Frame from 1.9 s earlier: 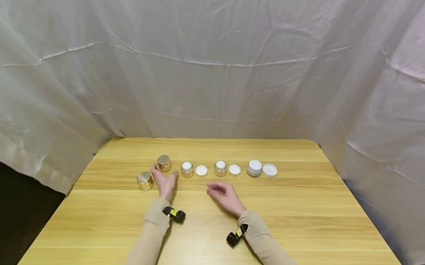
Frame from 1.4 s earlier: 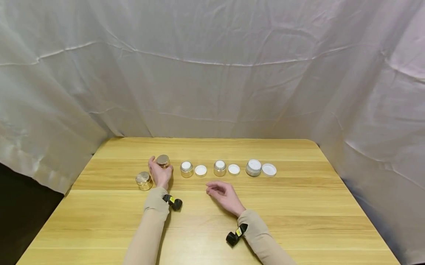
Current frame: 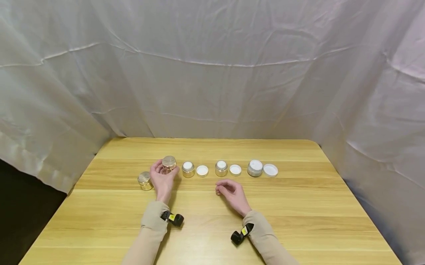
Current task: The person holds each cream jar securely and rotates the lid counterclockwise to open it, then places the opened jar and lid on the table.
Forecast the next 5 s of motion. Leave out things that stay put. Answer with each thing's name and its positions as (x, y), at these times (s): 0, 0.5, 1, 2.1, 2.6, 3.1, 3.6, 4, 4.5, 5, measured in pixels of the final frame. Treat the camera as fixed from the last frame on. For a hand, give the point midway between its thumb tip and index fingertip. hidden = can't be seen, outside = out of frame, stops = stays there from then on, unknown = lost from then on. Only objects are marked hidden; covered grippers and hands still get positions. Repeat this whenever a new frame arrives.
small gold cream jar: (169, 166) (181, 170) (191, 172) (207, 181) (207, 185) (211, 187) stops
gold jar lid with white lining: (169, 160) (179, 164) (191, 165) (209, 174) (210, 177) (213, 181) (214, 183) stops
left hand: (171, 165) (184, 169) (195, 171) (205, 172) (206, 174) (210, 177) (212, 178) stops
right hand: (218, 186) (220, 185) (223, 185) (224, 185) (224, 185) (224, 180) (216, 183) (213, 185) stops

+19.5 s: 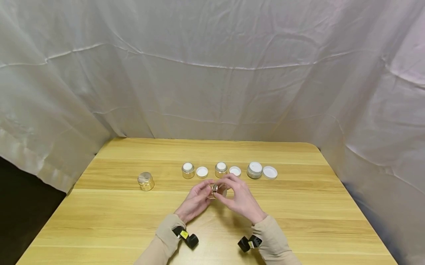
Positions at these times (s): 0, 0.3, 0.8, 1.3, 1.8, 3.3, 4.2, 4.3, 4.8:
gold jar lid with white lining: (218, 189) (219, 189) (219, 189) (218, 189) (219, 189) (217, 189) (226, 187) (228, 187) (232, 186)
right hand: (216, 189) (217, 186) (216, 190) (218, 187) (216, 189) (217, 191) (227, 189) (228, 190) (232, 186)

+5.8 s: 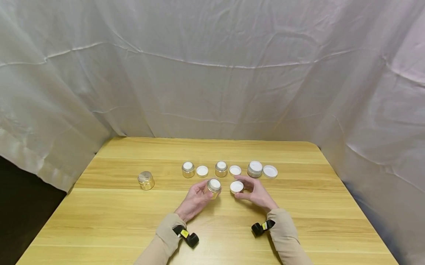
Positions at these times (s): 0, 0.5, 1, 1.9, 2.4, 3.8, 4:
small gold cream jar: (213, 188) (212, 187) (212, 187) (212, 187) (214, 186) (223, 184) (223, 184)
left hand: (217, 188) (217, 187) (215, 186) (215, 186) (217, 184) (226, 183) (226, 182)

